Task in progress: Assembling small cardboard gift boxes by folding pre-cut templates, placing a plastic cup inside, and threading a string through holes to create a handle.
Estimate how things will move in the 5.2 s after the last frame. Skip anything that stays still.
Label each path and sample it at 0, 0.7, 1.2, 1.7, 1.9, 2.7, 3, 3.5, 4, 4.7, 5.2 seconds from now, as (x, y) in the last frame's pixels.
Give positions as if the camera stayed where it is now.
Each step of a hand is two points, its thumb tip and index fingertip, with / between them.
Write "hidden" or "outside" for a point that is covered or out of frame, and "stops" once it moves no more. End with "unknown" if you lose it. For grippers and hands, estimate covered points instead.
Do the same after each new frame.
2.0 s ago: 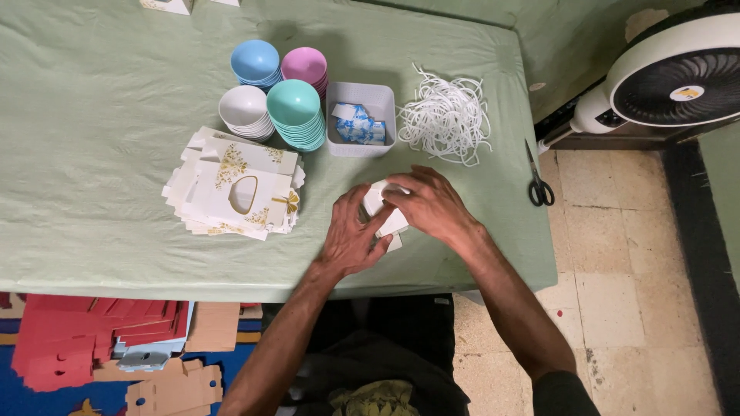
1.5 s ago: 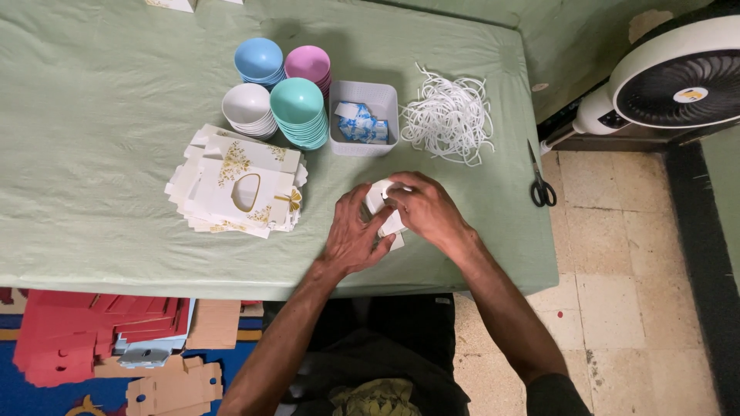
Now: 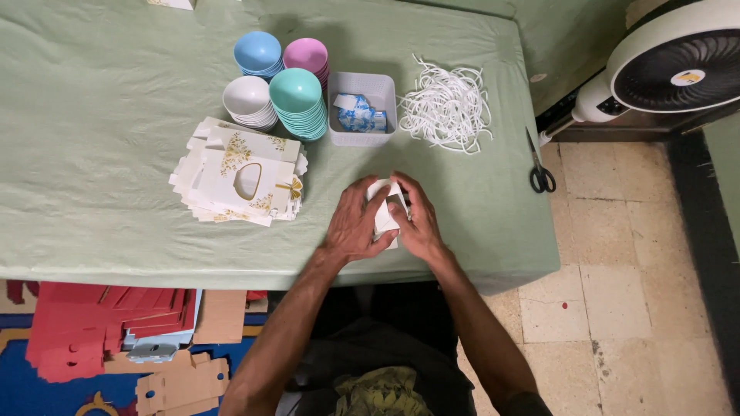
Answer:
right hand: (393, 204)/(395, 173) (419, 197)/(395, 177) (389, 205)/(391, 177) (390, 203)/(388, 179) (390, 203)/(387, 179) (394, 202)/(385, 183) (391, 193)/(385, 183) (391, 193)/(385, 183) (393, 196)/(384, 184) (396, 211)/(386, 187) (393, 216)/(393, 199)

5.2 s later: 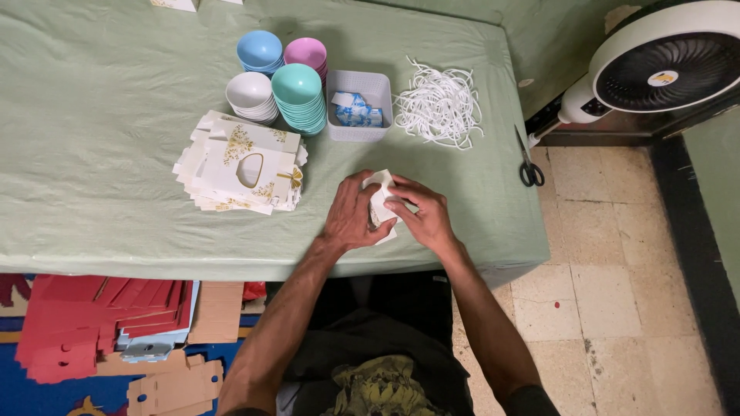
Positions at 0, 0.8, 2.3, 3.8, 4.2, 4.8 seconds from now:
white cardboard gift box: (382, 203) (381, 202) (384, 200) (377, 199) (375, 200) (393, 176)
left hand: (395, 218)/(379, 187) (395, 217)/(385, 189) (388, 216)/(376, 178) (369, 198)/(357, 164) (338, 174)/(359, 172) (346, 176)/(345, 171)
right hand: (389, 204)/(389, 188) (396, 204)/(394, 203) (372, 226)/(385, 188) (435, 192)/(424, 168) (380, 227)/(407, 169) (393, 210)/(403, 181)

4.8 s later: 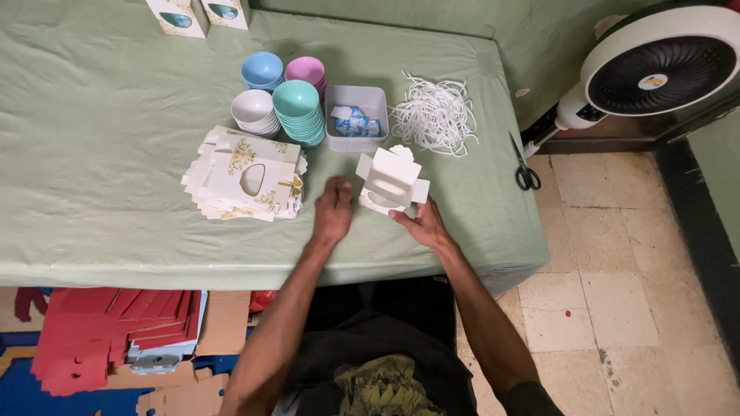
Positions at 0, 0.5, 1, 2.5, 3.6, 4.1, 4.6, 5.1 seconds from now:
white cardboard gift box: (391, 183) (375, 196) (375, 198) (371, 194) (371, 196) stops
teal plastic cup: (295, 98) (295, 98) (295, 98) (295, 96) (404, 177) (393, 185) (387, 191) (376, 187)
left hand: (345, 183)/(345, 179) (354, 220)/(352, 202) (352, 221)/(347, 202) (350, 222)/(345, 202) (349, 226)/(346, 200) (373, 212)/(363, 180) (377, 217)/(352, 178) (376, 219)/(351, 178)
right hand: (392, 215)/(401, 187) (390, 222)/(390, 195) (394, 222)/(389, 199) (307, 122)/(307, 114) (405, 202)/(412, 188) (394, 215)/(406, 190) (400, 192)/(398, 176) (400, 186)/(395, 176)

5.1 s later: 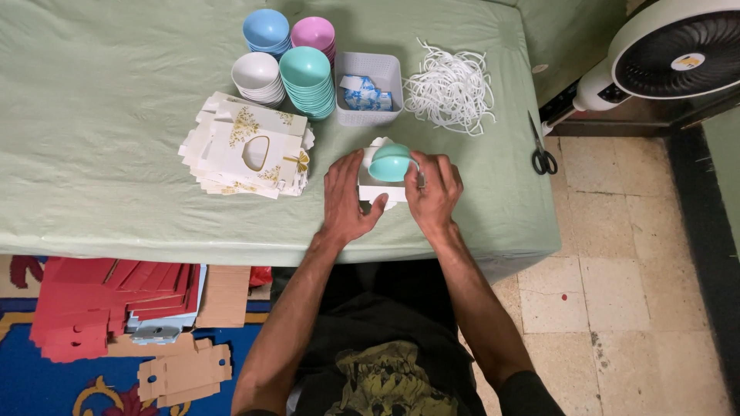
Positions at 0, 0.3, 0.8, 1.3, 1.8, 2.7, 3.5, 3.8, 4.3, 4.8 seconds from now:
teal plastic cup: (390, 164) (382, 175) stops
right hand: (415, 163)/(410, 153) (403, 180)/(403, 170) (399, 187)/(399, 172) (393, 192)/(394, 179) (420, 140)/(415, 126) (393, 100)/(385, 92) (358, 109)/(356, 109) (359, 110)/(356, 113) (366, 114)/(362, 116) (365, 113)/(362, 120)

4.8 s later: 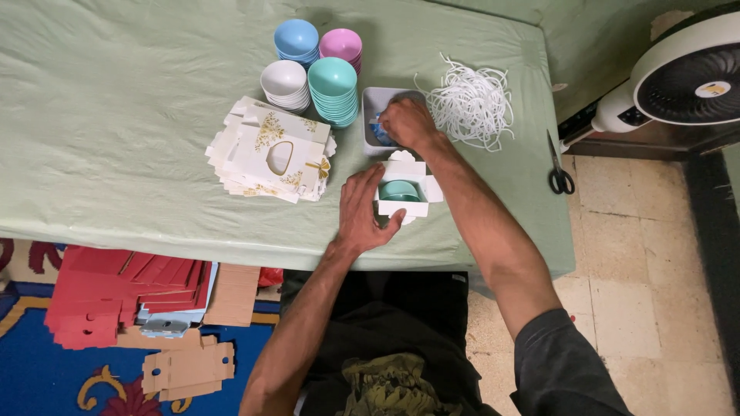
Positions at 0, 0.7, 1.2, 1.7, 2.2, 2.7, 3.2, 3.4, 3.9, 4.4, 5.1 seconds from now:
small blue and white packet: (385, 122) (413, 131) (407, 190) (404, 194) hidden hidden hidden hidden hidden hidden hidden
single white string: hidden hidden hidden hidden hidden hidden hidden hidden (467, 154) (471, 177) (468, 224)
right hand: (385, 123)/(381, 129) (420, 133)/(417, 124) (413, 189)/(413, 171) (409, 193)/(405, 189) (417, 184)/(417, 176) (435, 151)/(447, 134) (412, 136)/(420, 126) (428, 136)/(439, 127) (468, 166)/(470, 159) (478, 210)/(483, 210) (466, 265)/(464, 250)

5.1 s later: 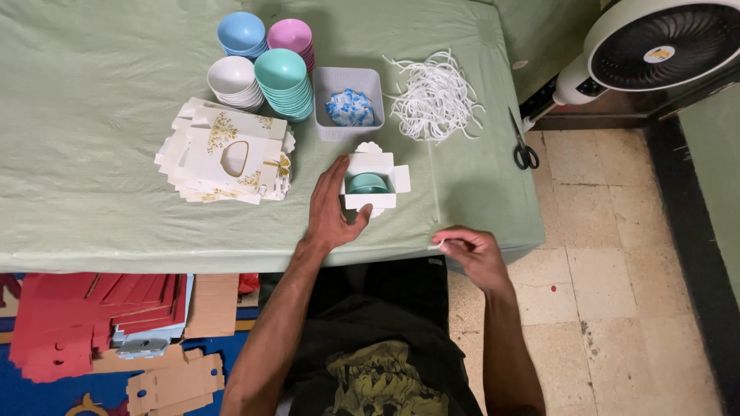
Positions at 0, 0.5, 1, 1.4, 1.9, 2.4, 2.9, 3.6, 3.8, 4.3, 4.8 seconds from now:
single white string: (437, 208) (427, 203) (433, 217) (427, 243) (421, 236) (416, 226) (421, 226) (449, 205) (445, 204) (447, 214) (462, 213)
left hand: (371, 206)/(347, 159) (371, 207)/(346, 159) (432, 256)/(424, 219) (429, 254)/(426, 259) (413, 245)/(411, 254) (412, 231)/(404, 243) (423, 239)/(411, 250) (395, 234)/(393, 237) (391, 235)/(385, 231) (404, 234)/(401, 239) (429, 231)/(430, 243)
right hand: (439, 249)/(435, 234) (450, 216)/(444, 209) (438, 255)/(433, 246) (466, 239)/(455, 233) (403, 130)/(436, 110) (453, 153)/(449, 138) (418, 210)/(424, 190) (495, 179)/(509, 167) (490, 180)/(507, 167) (404, 252)/(398, 235) (422, 238)/(425, 235)

